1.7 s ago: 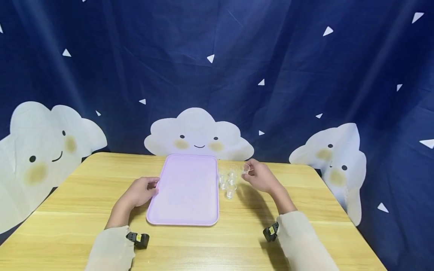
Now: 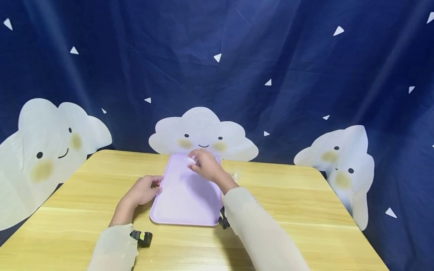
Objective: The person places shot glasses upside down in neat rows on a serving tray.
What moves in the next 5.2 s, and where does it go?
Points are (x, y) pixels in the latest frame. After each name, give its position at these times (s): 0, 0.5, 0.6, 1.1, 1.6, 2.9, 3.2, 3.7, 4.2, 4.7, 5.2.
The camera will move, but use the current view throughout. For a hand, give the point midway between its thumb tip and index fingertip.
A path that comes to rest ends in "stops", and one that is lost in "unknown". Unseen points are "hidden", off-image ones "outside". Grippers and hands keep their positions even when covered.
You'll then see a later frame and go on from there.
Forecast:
clear shot glass: (190, 160) (185, 168) (183, 167) (180, 171) (178, 174) stops
right hand: (187, 162) (181, 167) (180, 168) (178, 172) (175, 175) (186, 158) (194, 153) (212, 152) (229, 157) (239, 163) (242, 171)

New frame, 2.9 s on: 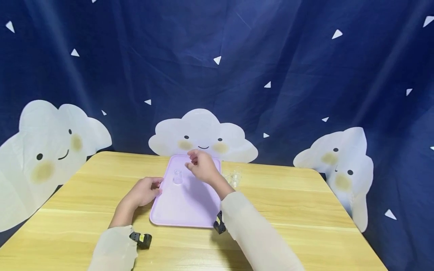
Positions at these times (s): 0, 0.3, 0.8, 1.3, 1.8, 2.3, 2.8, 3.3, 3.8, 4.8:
right hand: (185, 160) (194, 155) (211, 154) (229, 158) (238, 165) (242, 173) (241, 179) (238, 183) stops

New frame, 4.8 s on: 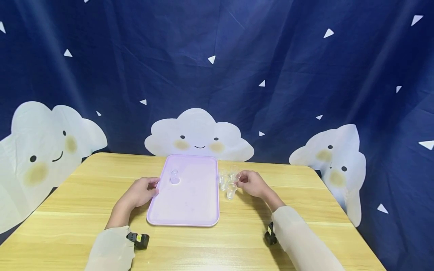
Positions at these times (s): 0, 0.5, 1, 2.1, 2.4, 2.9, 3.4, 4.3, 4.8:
clear shot glass: (235, 181) (242, 180) (245, 169) (222, 162) (215, 162) (205, 164) (201, 167) (192, 173) (191, 175)
right hand: (235, 183) (242, 179) (244, 172) (221, 165) (215, 164) (204, 165) (197, 168) (188, 174) (188, 177)

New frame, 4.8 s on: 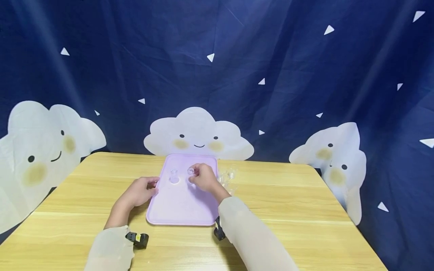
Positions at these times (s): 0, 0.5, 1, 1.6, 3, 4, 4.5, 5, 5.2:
right hand: (187, 176) (187, 177) (189, 175) (196, 163) (231, 162) (235, 170) (234, 173) stops

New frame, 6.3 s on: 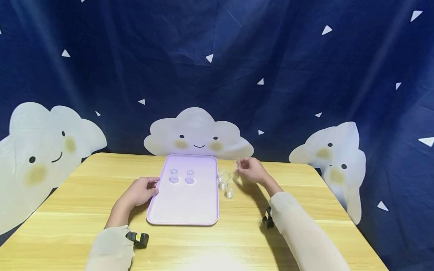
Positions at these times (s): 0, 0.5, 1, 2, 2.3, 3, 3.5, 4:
clear shot glass: (237, 166) (234, 160) (226, 158) (210, 163) (208, 165) (206, 171) (206, 174) (205, 176)
right hand: (236, 168) (234, 163) (226, 160) (208, 165) (205, 166) (202, 170) (203, 173) (203, 175)

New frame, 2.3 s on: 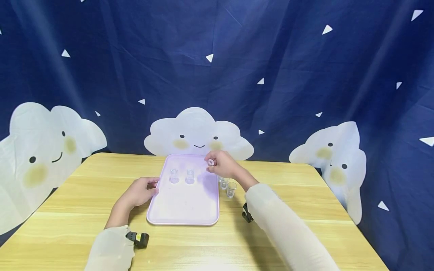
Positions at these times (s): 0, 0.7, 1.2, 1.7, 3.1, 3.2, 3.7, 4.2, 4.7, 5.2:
clear shot glass: (208, 165) (206, 170) (206, 174) stops
right hand: (205, 166) (202, 170) (203, 173) (203, 174) (223, 173) (226, 175) (231, 185) (231, 195) stops

